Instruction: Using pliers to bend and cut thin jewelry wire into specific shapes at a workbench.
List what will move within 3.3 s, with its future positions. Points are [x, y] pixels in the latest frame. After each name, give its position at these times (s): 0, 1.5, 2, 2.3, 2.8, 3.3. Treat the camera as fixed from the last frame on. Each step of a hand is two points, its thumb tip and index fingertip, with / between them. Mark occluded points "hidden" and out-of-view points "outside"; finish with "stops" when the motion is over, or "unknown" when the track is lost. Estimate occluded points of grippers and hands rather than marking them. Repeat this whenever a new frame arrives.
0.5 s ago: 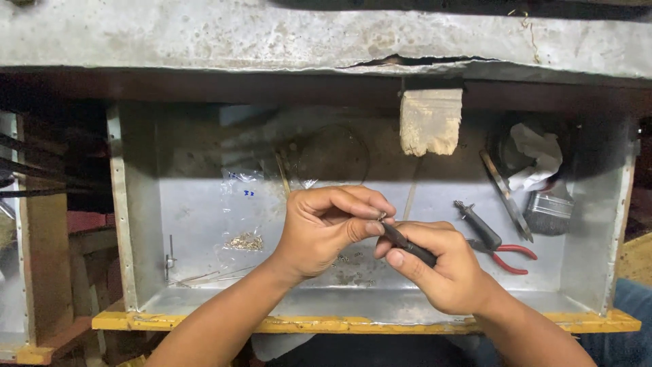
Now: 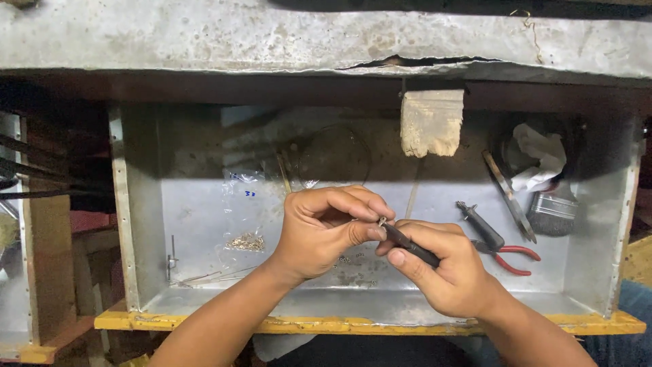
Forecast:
right hand: [392, 252]/[381, 252] [390, 249]/[378, 248] [391, 247]/[382, 239] [389, 246]/[380, 233] [388, 244]/[382, 232] [387, 243]/[382, 228]

